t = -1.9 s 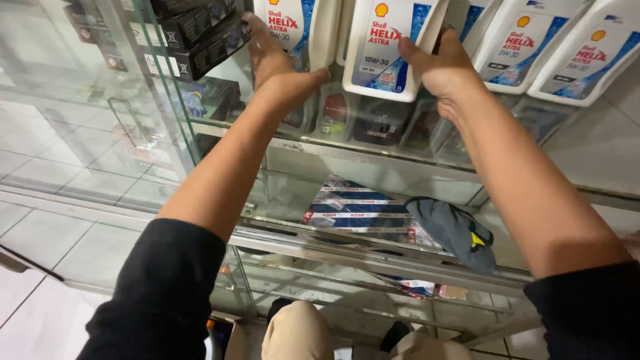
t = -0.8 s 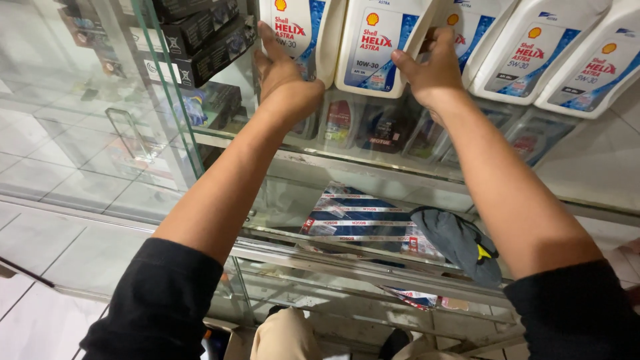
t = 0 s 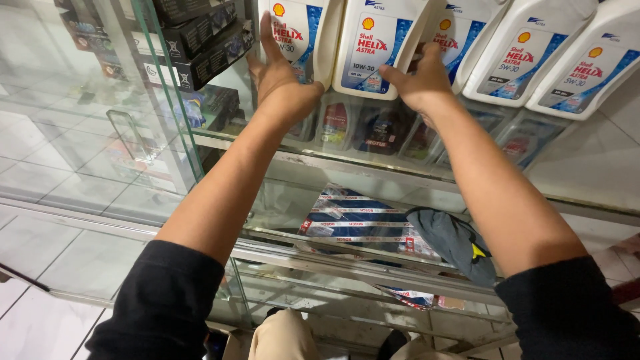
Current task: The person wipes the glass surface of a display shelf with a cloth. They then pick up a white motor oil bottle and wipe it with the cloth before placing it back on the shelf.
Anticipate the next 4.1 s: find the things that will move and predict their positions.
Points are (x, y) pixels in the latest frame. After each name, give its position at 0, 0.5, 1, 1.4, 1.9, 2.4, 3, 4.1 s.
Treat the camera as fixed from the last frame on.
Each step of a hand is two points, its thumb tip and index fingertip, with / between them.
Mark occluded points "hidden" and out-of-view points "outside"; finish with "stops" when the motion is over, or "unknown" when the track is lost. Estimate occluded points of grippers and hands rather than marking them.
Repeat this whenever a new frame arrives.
gray cloth with yellow patch: (453, 243) (453, 243) (453, 243) (451, 240) (379, 199) (397, 195) (384, 198) (283, 182)
left hand: (319, 86)/(254, 15) (318, 86)/(268, 10) (325, 64)/(266, 13) (348, 233)/(358, 216) (334, 204)/(316, 172) (325, 206)/(308, 178) (304, 206)/(286, 171) (302, 202)/(278, 167)
right hand: (382, 68)/(413, 52) (386, 69)/(433, 47) (445, 166)/(467, 160) (456, 247)/(447, 229) (357, 192)/(363, 202) (377, 192)/(378, 185) (355, 206)/(360, 187) (267, 200)/(257, 175)

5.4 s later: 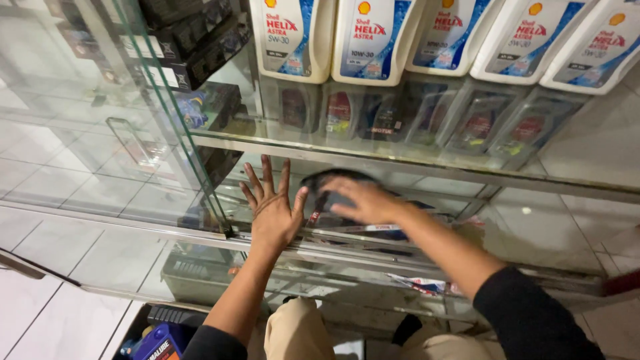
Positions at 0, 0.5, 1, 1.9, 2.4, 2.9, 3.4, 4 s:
gray cloth with yellow patch: (338, 191) (396, 198) (331, 194) (421, 207) (372, 212) (426, 189) (452, 191) (490, 200)
left hand: (306, 190)/(286, 160) (306, 188)/(285, 159) (308, 189)/(288, 159) (309, 189)/(287, 158) (358, 197)/(331, 163) (401, 208)/(380, 170) (421, 209)/(400, 175) (421, 205)/(398, 175)
right hand: (333, 213)/(323, 191) (384, 213)/(382, 196) (316, 209)/(319, 184) (394, 219)/(398, 201) (356, 232)/(360, 200) (400, 185)/(413, 170) (423, 188)/(436, 171) (458, 196)/(464, 186)

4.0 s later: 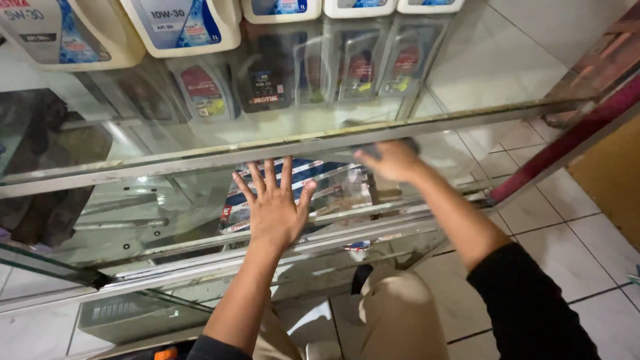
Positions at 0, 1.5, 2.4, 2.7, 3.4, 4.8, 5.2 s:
gray cloth with yellow patch: (388, 151) (444, 141) (414, 139) (391, 157) (436, 152) (442, 148) (344, 180)
right hand: (357, 156)/(362, 142) (410, 139)/(428, 115) (378, 133)/(388, 115) (363, 165)/(377, 136) (412, 163)/(427, 144) (419, 142)/(433, 127) (340, 195)/(334, 175)

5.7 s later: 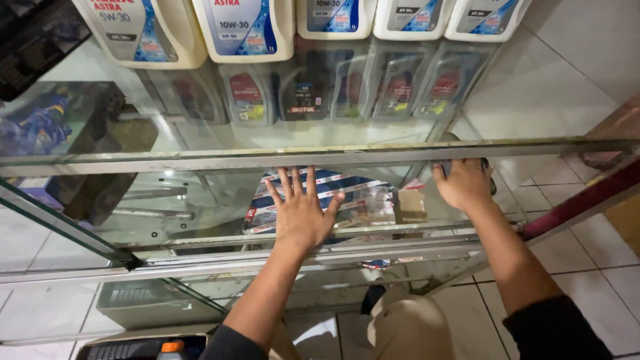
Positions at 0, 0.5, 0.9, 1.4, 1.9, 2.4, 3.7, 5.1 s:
gray cloth with yellow patch: (463, 170) (474, 178) (350, 181) (430, 162) (348, 186) (275, 204) (236, 204) (257, 194)
left hand: (342, 193)/(307, 164) (341, 194)/(306, 164) (336, 189)/(307, 158) (266, 206)/(233, 171) (259, 201)/(228, 168) (254, 201)/(227, 171) (228, 210)/(194, 173) (217, 203)/(176, 174)
right hand: (435, 168)/(452, 151) (444, 172)/(464, 164) (340, 194)/(336, 172) (397, 151)/(405, 147) (325, 202)/(320, 176) (260, 225)/(253, 198) (224, 241)/(206, 208) (235, 224)/(230, 192)

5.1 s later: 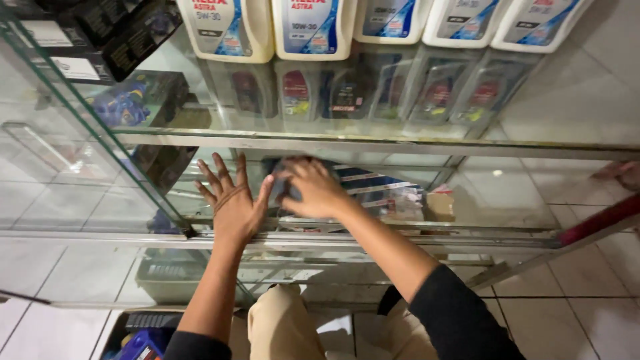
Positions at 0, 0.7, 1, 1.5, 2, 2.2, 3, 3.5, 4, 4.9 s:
gray cloth with yellow patch: (303, 178) (291, 182) (344, 191) (330, 175) (447, 241) (547, 146) (404, 123) (400, 100) (434, 75) (257, 112)
left hand: (271, 180)/(237, 152) (278, 183)/(241, 156) (274, 181)/(243, 153) (275, 176)/(244, 154) (325, 222)/(347, 213) (329, 144)/(317, 72) (318, 144)/(294, 89) (262, 86)/(253, 41) (269, 89)/(246, 39) (220, 67)/(169, 0)
right hand: (282, 202)/(279, 174) (271, 201)/(267, 178) (321, 210)/(315, 188) (306, 188)/(311, 164) (431, 267)/(447, 242) (535, 154)/(571, 140) (378, 107)/(362, 90) (402, 99)/(394, 89) (400, 63)/(400, 56) (216, 117)/(200, 104)

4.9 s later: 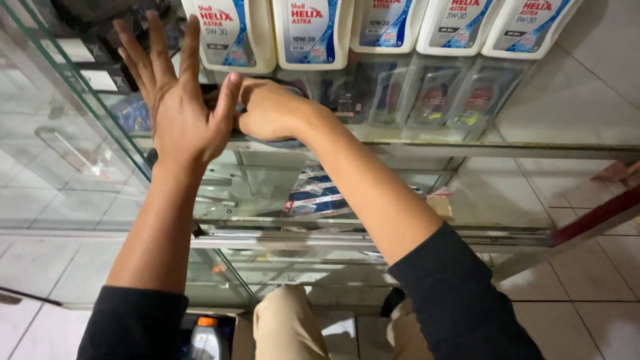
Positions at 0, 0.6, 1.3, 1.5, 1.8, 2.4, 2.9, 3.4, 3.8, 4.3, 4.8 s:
gray cloth with yellow patch: (268, 118) (421, 105) (443, 72) (429, 102) (493, 86) (494, 90) (478, 102) (477, 101) (505, 82) (615, 99) outside
left hand: (235, 77)/(190, 17) (382, 101)/(367, 28) (431, 102)/(403, 25) (429, 112)/(400, 40) (433, 111)/(398, 48) (432, 112)/(394, 52) (431, 111)/(395, 51) (431, 104)/(397, 40) (432, 103)/(391, 32) (436, 99)/(391, 31) (443, 101)/(402, 35)
right hand: (230, 123)/(214, 111) (394, 99)/(393, 85) (411, 76)/(417, 55) (412, 118)/(401, 82) (458, 85)/(471, 60) (468, 77)/(469, 61) (454, 92)/(436, 81) (455, 99)/(439, 83) (473, 77)/(474, 58) (593, 84)/(606, 96) (595, 120)/(600, 130)

